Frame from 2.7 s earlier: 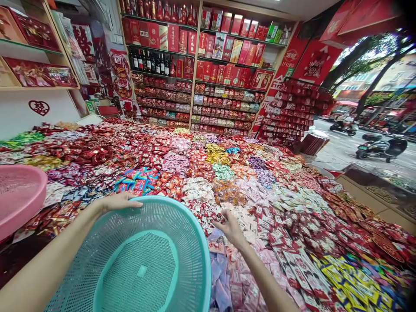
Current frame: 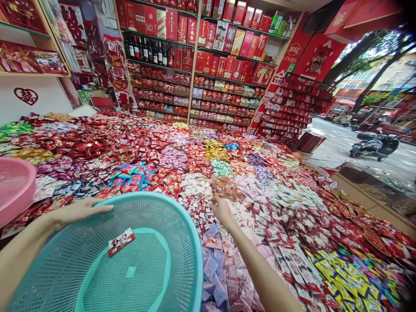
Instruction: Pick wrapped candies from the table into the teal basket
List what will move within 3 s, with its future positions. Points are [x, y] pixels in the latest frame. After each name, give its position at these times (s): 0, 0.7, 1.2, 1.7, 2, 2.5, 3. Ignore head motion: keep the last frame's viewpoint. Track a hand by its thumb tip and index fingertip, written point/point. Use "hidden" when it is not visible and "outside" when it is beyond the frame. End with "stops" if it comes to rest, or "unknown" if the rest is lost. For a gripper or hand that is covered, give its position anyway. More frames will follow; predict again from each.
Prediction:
teal plastic basket: [117, 263] [125, 257] [129, 259] [145, 258] [143, 257] [141, 260] [115, 250]
red and white candy packet: hidden hidden hidden [167, 229] [161, 226] [157, 232] [146, 211]
left hand: [117, 206]/[117, 214] [128, 203]/[128, 209] [136, 202]/[129, 209] [153, 200]/[143, 201] [149, 200]/[140, 204] [149, 202]/[138, 204] [118, 186]/[119, 195]
right hand: [212, 203]/[209, 202] [203, 206]/[207, 200] [204, 194]/[208, 185] [171, 225]/[165, 223] [165, 222]/[161, 221] [162, 229]/[159, 227] [202, 218]/[206, 201]

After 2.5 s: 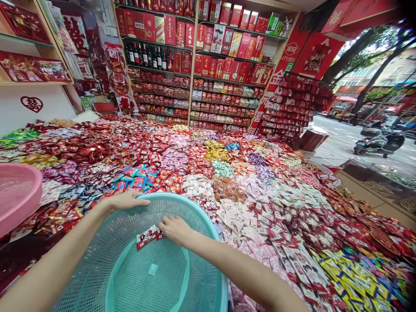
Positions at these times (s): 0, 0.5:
teal plastic basket: [144, 262] [119, 251]
red and white candy packet: [160, 233] [148, 213]
left hand: [151, 203]/[140, 206] [120, 189]/[121, 197]
right hand: [164, 230]/[161, 229] [203, 218]/[207, 201]

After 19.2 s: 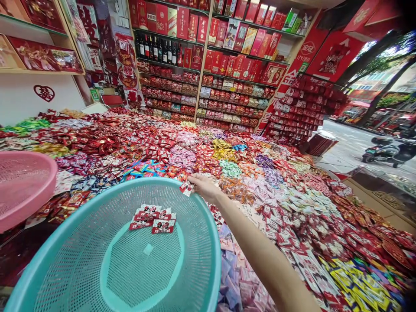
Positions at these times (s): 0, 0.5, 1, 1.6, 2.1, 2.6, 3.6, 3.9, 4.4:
teal plastic basket: [127, 254] [127, 254] [127, 254] [127, 254] [144, 273] [135, 264] [119, 265] [121, 265] [124, 266]
red and white candy packet: [187, 187] [185, 203] [177, 213] [181, 223] [171, 224] [159, 225] stops
right hand: [186, 177]/[191, 180] [184, 190]/[187, 193] [175, 196]/[177, 198] [175, 212]/[176, 213] [165, 223]/[161, 227] [181, 203]/[173, 197] [210, 232]/[211, 226] [212, 230]/[211, 224] [218, 220]/[218, 220]

